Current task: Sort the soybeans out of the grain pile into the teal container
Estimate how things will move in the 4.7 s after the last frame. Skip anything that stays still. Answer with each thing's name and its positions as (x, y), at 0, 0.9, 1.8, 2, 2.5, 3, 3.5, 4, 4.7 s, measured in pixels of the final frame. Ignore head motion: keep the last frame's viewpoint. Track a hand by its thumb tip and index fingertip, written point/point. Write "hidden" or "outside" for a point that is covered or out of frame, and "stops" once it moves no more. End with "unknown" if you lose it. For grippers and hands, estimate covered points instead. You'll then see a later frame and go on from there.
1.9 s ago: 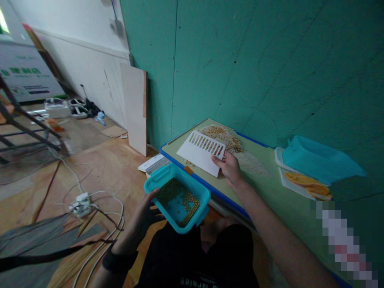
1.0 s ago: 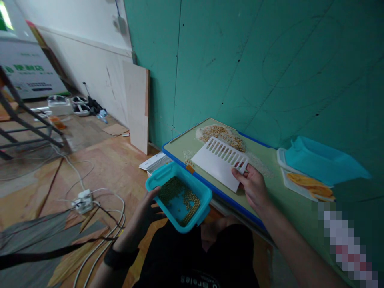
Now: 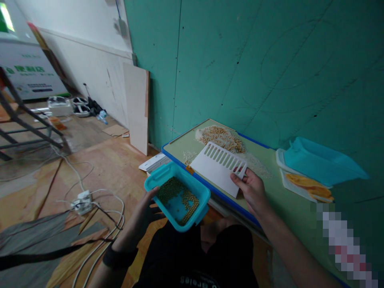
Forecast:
white slotted plastic scraper: (218, 167) (215, 166) (209, 160) (208, 160) (214, 159) (220, 163) (218, 165) (216, 167) (181, 155)
right hand: (229, 173)/(232, 170) (225, 171)/(228, 169) (218, 165)/(222, 163) (218, 165)/(221, 164) (223, 165)/(226, 162) (229, 168)/(234, 166) (227, 170)/(233, 167) (226, 171)/(229, 169) (193, 170)/(189, 168)

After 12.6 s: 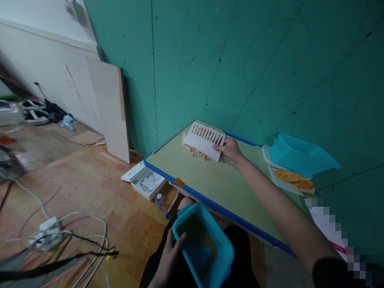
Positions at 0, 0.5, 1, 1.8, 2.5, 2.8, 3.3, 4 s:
teal plastic container with beans: (203, 244) (203, 245) (203, 245) (202, 246) (182, 228) (182, 229) (178, 227) (174, 218)
white slotted plastic scraper: (204, 140) (204, 140) (200, 141) (199, 147) (200, 154) (203, 148) (195, 151) (202, 151)
left hand: (183, 231)/(180, 224) (183, 230)/(182, 225) (183, 231)/(182, 225) (182, 228)/(179, 223) (161, 217)/(161, 211) (158, 216)/(160, 211) (155, 214)/(155, 208) (151, 208)/(154, 205)
right hand: (210, 146)/(212, 145) (208, 139)/(212, 139) (205, 144)/(207, 144) (204, 149)/(205, 150) (206, 157)/(207, 159) (207, 151)/(208, 153) (200, 153)/(202, 154) (210, 157)/(209, 159)

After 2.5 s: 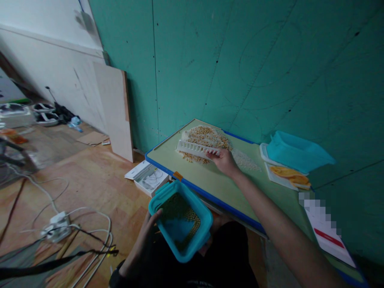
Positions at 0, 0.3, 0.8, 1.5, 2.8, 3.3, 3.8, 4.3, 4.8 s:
teal plastic container with beans: (181, 220) (180, 220) (176, 218) (173, 210) (171, 208) (172, 208) (174, 208) stops
white slotted plastic scraper: (197, 150) (200, 145) (193, 148) (198, 147) (196, 156) (196, 157) (204, 163) (205, 183) (196, 168)
left hand: (161, 208)/(161, 204) (158, 207)/(160, 204) (155, 205)/(156, 201) (151, 199)/(155, 198) (152, 200)/(157, 201) (151, 200)/(157, 201) (151, 200)/(155, 199) stops
right hand: (203, 153)/(204, 155) (204, 148)/(205, 150) (197, 149)/(199, 151) (206, 152)/(206, 155) (205, 158)/(205, 161) (204, 160)/(204, 162) (213, 166)/(212, 169) (217, 188)/(212, 187) (206, 176)/(202, 175)

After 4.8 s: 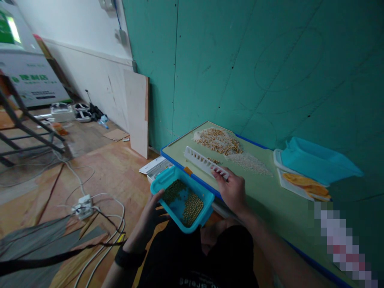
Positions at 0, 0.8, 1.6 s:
teal plastic container with beans: (183, 199) (181, 200) (191, 211)
white slotted plastic scraper: (205, 164) (223, 165) (242, 163)
left hand: (164, 189)/(166, 188) (164, 189)/(165, 189) (176, 197)/(177, 194)
right hand: (214, 172)/(211, 171) (233, 171)/(231, 172) (252, 163)/(252, 164)

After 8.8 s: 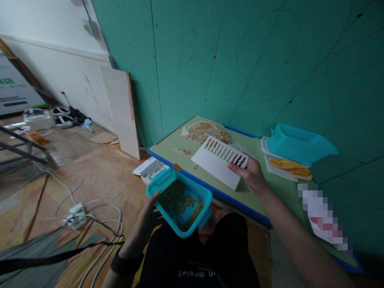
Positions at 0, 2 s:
white slotted plastic scraper: (220, 162) (227, 156)
right hand: (226, 164)/(232, 162) (234, 153)/(236, 152)

